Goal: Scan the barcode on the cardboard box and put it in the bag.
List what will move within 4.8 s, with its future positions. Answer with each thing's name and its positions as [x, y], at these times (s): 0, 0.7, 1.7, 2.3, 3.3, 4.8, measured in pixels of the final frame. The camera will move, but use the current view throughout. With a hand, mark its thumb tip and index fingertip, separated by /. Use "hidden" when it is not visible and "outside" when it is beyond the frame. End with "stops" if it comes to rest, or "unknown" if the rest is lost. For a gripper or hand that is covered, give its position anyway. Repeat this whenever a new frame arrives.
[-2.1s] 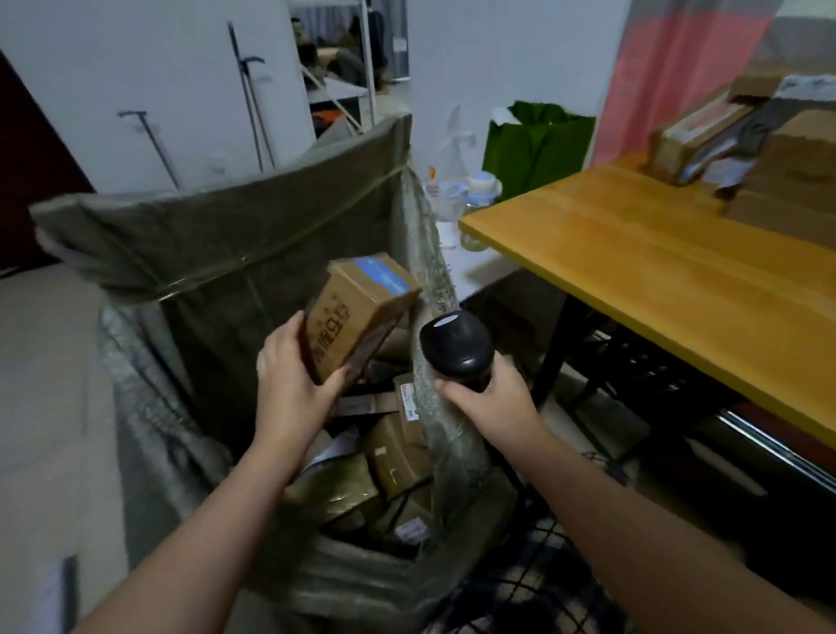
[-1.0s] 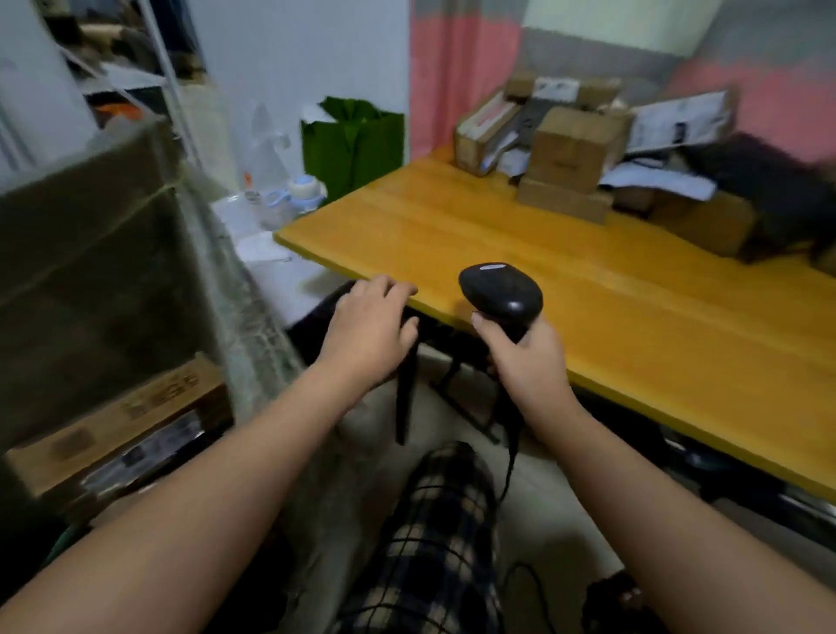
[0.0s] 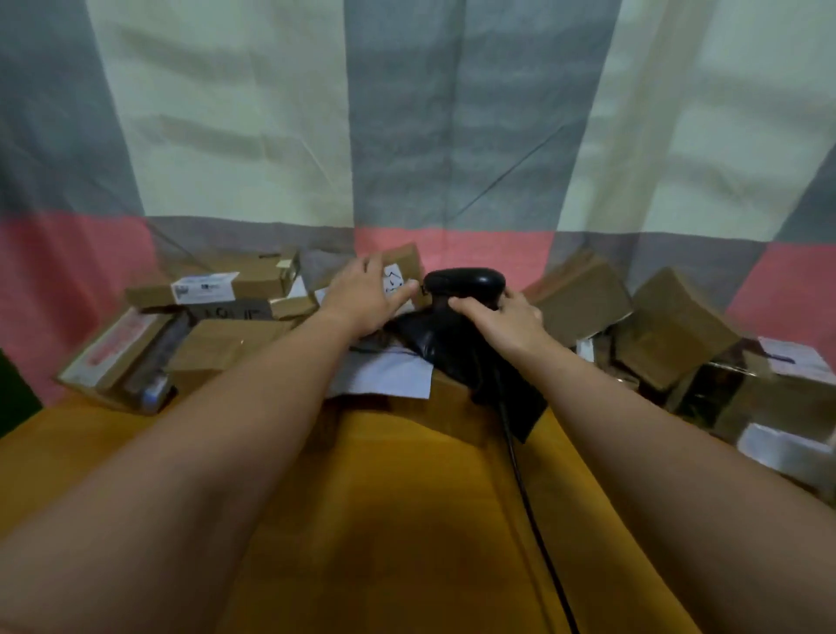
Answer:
black handheld barcode scanner: [466, 286] [462, 311] outside outside outside hidden
small cardboard box with 070 label: [396, 278] [374, 322] outside outside outside outside
black plastic mailer bag: [470, 359] [519, 405] outside hidden hidden hidden
gray mailer with 122 label: [381, 374] [381, 374] outside hidden outside outside
large taped brown cardboard box: [441, 409] [461, 451] outside outside stops
left hand: [416, 281]/[380, 254] [405, 322]/[384, 287] outside/[213, 584] outside outside/[21, 591] unknown
right hand: [447, 295]/[471, 293] [450, 333]/[457, 348] outside outside outside unknown

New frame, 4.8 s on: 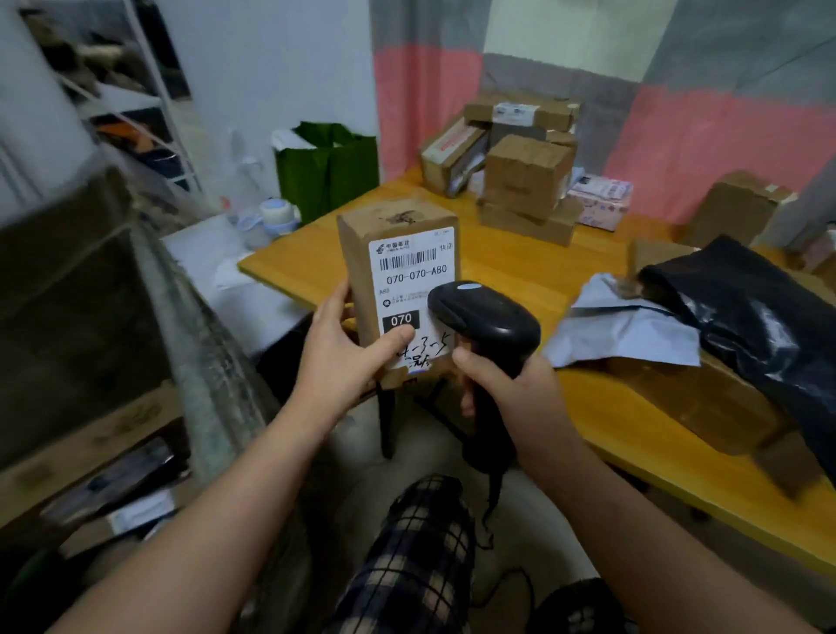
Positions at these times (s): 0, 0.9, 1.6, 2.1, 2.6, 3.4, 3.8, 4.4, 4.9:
black handheld barcode scanner: [487, 324] [326, 416] [359, 441] [484, 397] outside outside outside outside [651, 197]
small cardboard box with 070 label: [402, 288] [222, 480] [260, 537] hidden hidden hidden hidden hidden hidden
black plastic mailer bag: [758, 327] [758, 327] [758, 327] [758, 327] [758, 327] [822, 331] outside outside [568, 191]
left hand: [415, 330]/[363, 274] [218, 502]/[189, 463] [256, 553]/[228, 495] [384, 395]/[382, 360] [711, 320]/[708, 260] [760, 403]/[797, 336] [802, 373]/[825, 298] [817, 32]/[826, 45] [528, 184]/[528, 181]
right hand: [452, 354]/[458, 365] [297, 472]/[317, 423] [333, 488]/[352, 447] [441, 427]/[462, 411] [746, 388]/[805, 363] outside outside outside [593, 226]/[609, 214]

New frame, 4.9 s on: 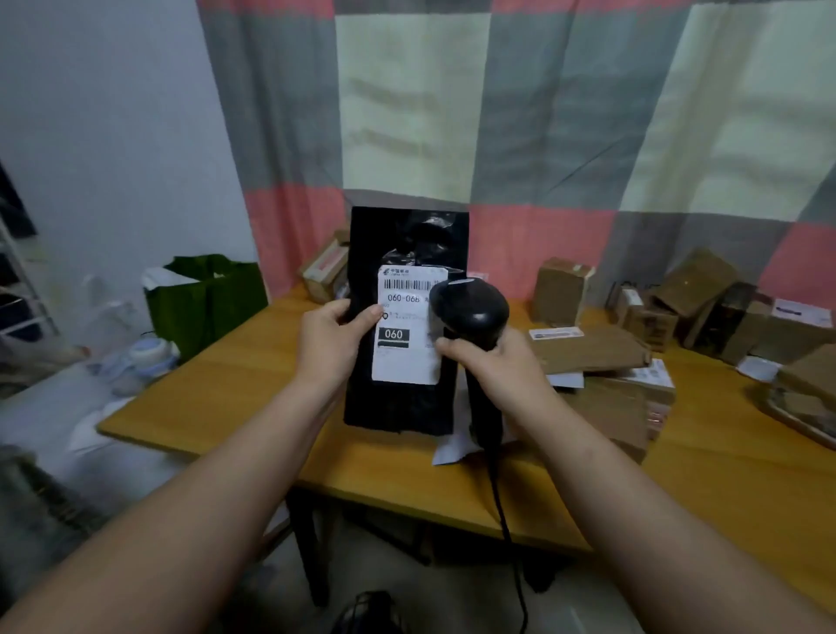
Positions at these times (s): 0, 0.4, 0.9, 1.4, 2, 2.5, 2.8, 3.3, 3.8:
black handheld barcode scanner: [470, 312] [410, 374] [412, 366] [407, 376] [98, 630] outside outside [498, 499] [649, 406]
black plastic mailer bag: [405, 320] [339, 364] [343, 361] [329, 360] outside outside hidden hidden hidden
left hand: [383, 308]/[382, 306] [322, 355]/[323, 353] [327, 354]/[327, 350] [311, 351]/[313, 349] outside outside outside [406, 499]/[402, 467] [551, 346]/[529, 329]
right hand: [437, 340]/[443, 331] [384, 395]/[393, 399] [391, 383]/[394, 390] [384, 399]/[388, 402] outside outside outside [468, 536]/[479, 522] [608, 423]/[618, 418]

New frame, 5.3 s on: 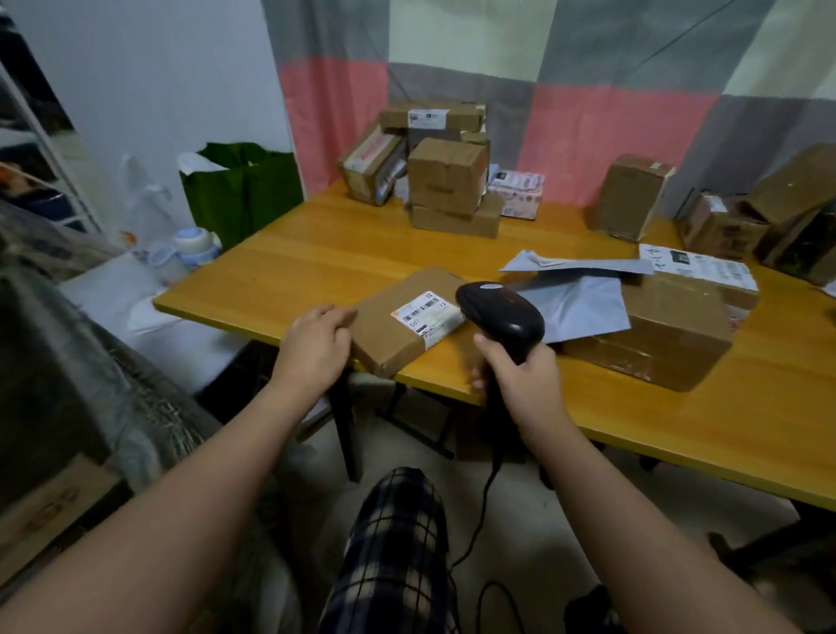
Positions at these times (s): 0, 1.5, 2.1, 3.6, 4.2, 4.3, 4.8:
black handheld barcode scanner: [502, 318] [471, 322] [416, 341] [334, 445] [623, 375] [648, 356] [610, 287]
flat cardboard box with barcode label: [408, 320] [396, 273] [342, 287] outside hidden hidden hidden
gray mailer with 122 label: [577, 264] [577, 264] [577, 264] [577, 264] [577, 264] [577, 264] [549, 230]
left hand: [345, 324]/[348, 300] [365, 297]/[334, 272] [302, 334]/[268, 311] [204, 449]/[182, 410] [526, 324]/[511, 292] [547, 295]/[538, 260] [522, 199]/[516, 204]
right hand: [474, 335]/[474, 344] [453, 344]/[466, 360] [396, 369]/[408, 374] [317, 478]/[329, 451] [582, 398]/[608, 379] [602, 377]/[631, 361] [589, 313]/[611, 324]

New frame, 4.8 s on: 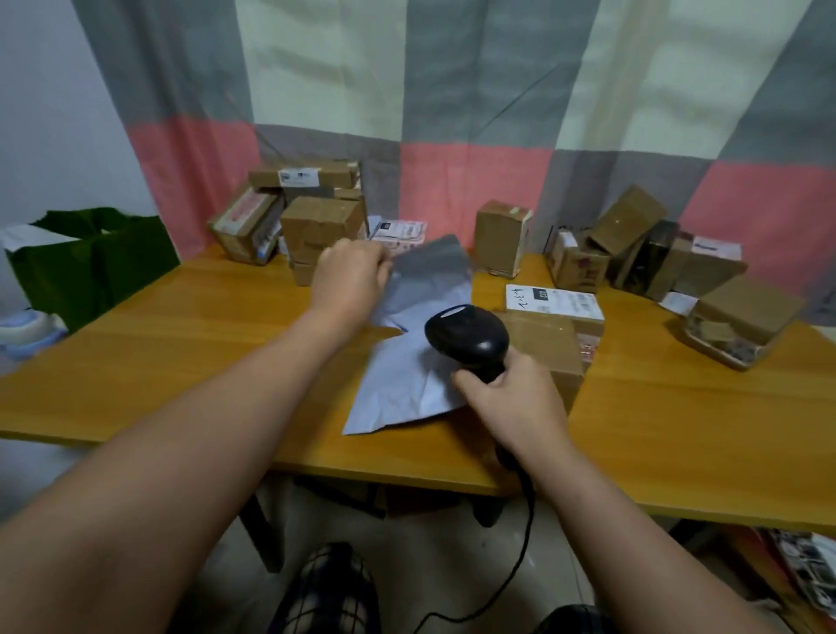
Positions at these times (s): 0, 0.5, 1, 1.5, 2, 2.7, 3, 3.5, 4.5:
black handheld barcode scanner: [468, 340] [372, 394] [325, 413] [276, 359] [288, 387] [333, 362] [320, 366] [326, 370] outside
gray mailer with 122 label: [421, 281] [290, 403] [264, 421] [248, 428] [242, 429] [232, 334] [219, 340] [218, 345] outside
left hand: [382, 258]/[379, 263] [287, 435]/[280, 435] [230, 427]/[231, 437] [236, 407]/[227, 380] [250, 389]/[226, 394] [229, 292]/[220, 299] [207, 293]/[211, 298] [209, 294]/[212, 298] outside
right hand: [453, 368]/[474, 376] [356, 428]/[377, 446] [315, 447]/[336, 444] [264, 395]/[276, 397] [289, 418]/[309, 417] [305, 390]/[333, 413] [298, 394]/[310, 410] [299, 398]/[316, 416] outside

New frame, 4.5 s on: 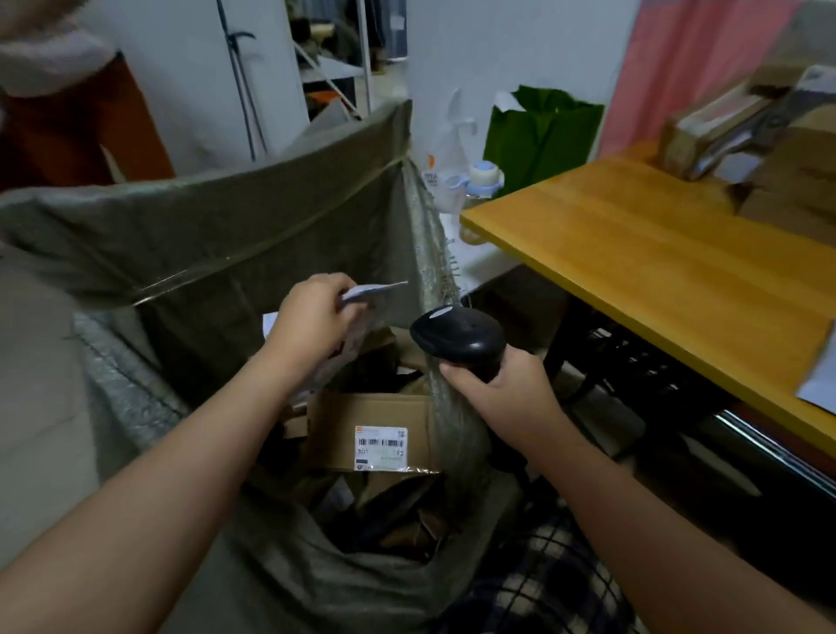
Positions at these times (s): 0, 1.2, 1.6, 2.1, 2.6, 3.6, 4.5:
black handheld barcode scanner: [460, 340] outside outside outside outside outside outside
gray mailer with 122 label: [342, 320] [401, 363] stops
gray mailer with 060 label: [823, 375] [823, 375] outside [753, 271] [781, 301] [749, 286] [746, 277]
left hand: [361, 299]/[360, 294] outside outside [801, 214]/[807, 213] outside [800, 244]/[781, 243] [804, 236]/[787, 234]
right hand: [441, 364]/[455, 361] outside outside outside outside outside outside

